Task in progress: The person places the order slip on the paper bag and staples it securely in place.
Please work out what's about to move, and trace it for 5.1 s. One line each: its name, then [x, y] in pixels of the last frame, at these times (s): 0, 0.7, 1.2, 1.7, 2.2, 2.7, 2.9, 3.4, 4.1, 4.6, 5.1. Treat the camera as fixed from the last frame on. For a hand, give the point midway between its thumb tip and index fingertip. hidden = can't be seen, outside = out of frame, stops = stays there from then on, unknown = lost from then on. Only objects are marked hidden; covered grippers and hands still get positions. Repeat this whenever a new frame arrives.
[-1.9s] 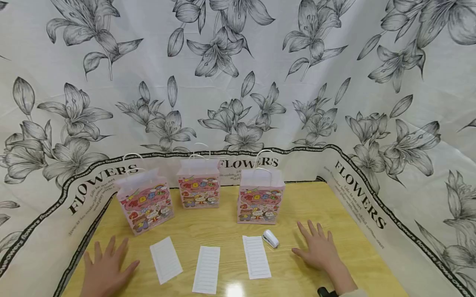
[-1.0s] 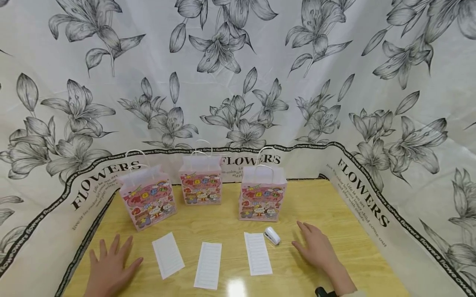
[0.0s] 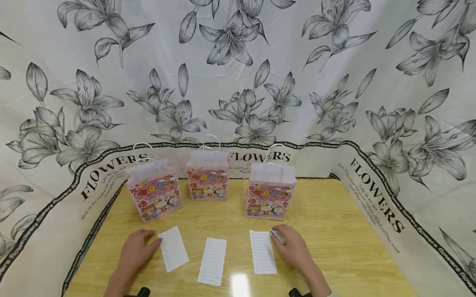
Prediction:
white order slip: [173, 249] [173, 249] [175, 250] [168, 230] [155, 201] [154, 189] [153, 189] [154, 189] [156, 187] [157, 188] [160, 185]
left hand: [167, 234] [171, 237] [169, 234] [161, 217] [150, 196] [149, 183] [149, 182] [149, 180] stops
right hand: [278, 232] [269, 242] [265, 244] [254, 234] [254, 231] [246, 229] [245, 231] [244, 234] [243, 236] [243, 236] [235, 236]

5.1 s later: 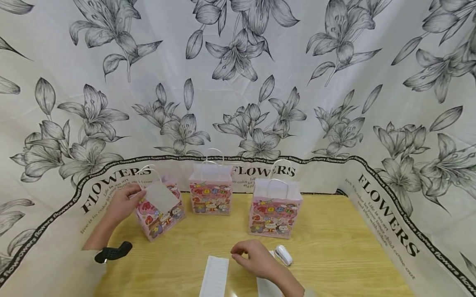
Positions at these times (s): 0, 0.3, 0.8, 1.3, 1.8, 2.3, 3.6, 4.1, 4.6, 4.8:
pink cartoon paper bag: [159, 209] [160, 212] [162, 218] [170, 221] [175, 222] [175, 223] stops
white order slip: [161, 198] [162, 202] [162, 210] [168, 216] [175, 218] stops
left hand: [154, 191] [155, 195] [158, 200] [167, 204] [174, 204] stops
right hand: [238, 254] [236, 249] [259, 243] [227, 218] [192, 194] [187, 200] [188, 203] [190, 201] [241, 226] [284, 238]

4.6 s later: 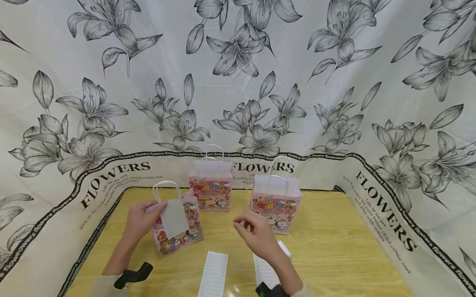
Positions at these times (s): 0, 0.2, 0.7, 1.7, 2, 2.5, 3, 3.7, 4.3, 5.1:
small white stapler: [284, 249] [284, 249] [284, 249] [284, 248] [285, 243] [263, 228] [225, 221] [193, 218] [171, 199] [171, 202]
right hand: [241, 222] [283, 234] [303, 247] [293, 250] [293, 242] [273, 226] [234, 210] [200, 218] [177, 199] [178, 202]

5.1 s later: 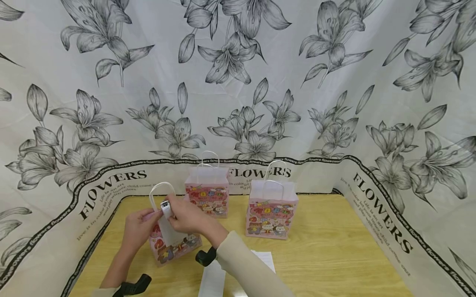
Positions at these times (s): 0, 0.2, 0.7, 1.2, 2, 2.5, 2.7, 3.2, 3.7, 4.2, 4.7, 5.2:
pink cartoon paper bag: [174, 234] [174, 235] [173, 236] [173, 235] [174, 238] [174, 237] [174, 236] [174, 238] [174, 238] [172, 235] [169, 225] [169, 225]
white order slip: [173, 230] [173, 231] [172, 232] [172, 231] [174, 232] [173, 231] [173, 232] [173, 234] [173, 233] [171, 228] [168, 220] [167, 219]
small white stapler: [167, 210] [166, 211] [166, 213] [168, 212] [167, 210] [167, 211] [165, 211] [166, 214] [166, 213] [169, 207] [199, 216] [221, 235]
left hand: [171, 212] [170, 213] [170, 213] [171, 213] [177, 213] [176, 214] [176, 214] [176, 216] [175, 215] [165, 212] [162, 208] [172, 205]
right hand: [174, 209] [173, 213] [174, 218] [174, 216] [175, 215] [178, 218] [177, 218] [175, 220] [174, 219] [173, 205] [198, 218] [223, 234]

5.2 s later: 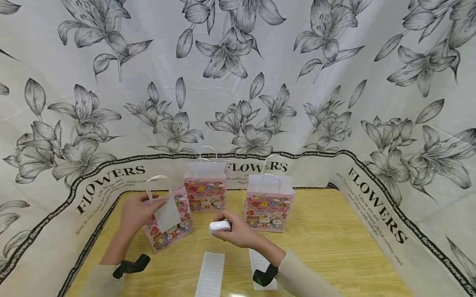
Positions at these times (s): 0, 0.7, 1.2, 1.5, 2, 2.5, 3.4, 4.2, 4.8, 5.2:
pink cartoon paper bag: [167, 219] [159, 211] [157, 213] stops
white order slip: [166, 213] [157, 205] stops
small white stapler: [219, 227] [269, 233] [288, 236] [295, 239] [296, 241] [297, 243] stops
left hand: [171, 199] [162, 195] [158, 193] [150, 190] [136, 215] [164, 241] [203, 256] [217, 252] stops
right hand: [222, 227] [270, 231] [290, 232] [296, 234] [299, 238] [300, 239] [300, 236] [280, 236] [250, 232] [240, 233]

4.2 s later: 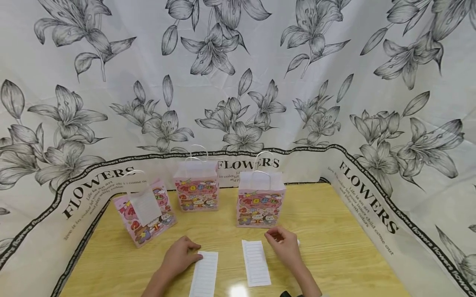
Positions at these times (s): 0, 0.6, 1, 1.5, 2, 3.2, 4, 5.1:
pink cartoon paper bag: [197, 186] [197, 186] [197, 186] [197, 186] [197, 186] [197, 186] [199, 186] [201, 205]
white order slip: [204, 275] [204, 275] [202, 272] [199, 261] [198, 252] [196, 190] [198, 189] [196, 201]
left hand: [210, 251] [209, 252] [208, 251] [204, 241] [200, 229] [197, 182] [197, 180] [195, 186]
right hand: [272, 233] [242, 230] [233, 231] [227, 226] [218, 209] [221, 174] [219, 169] [211, 187]

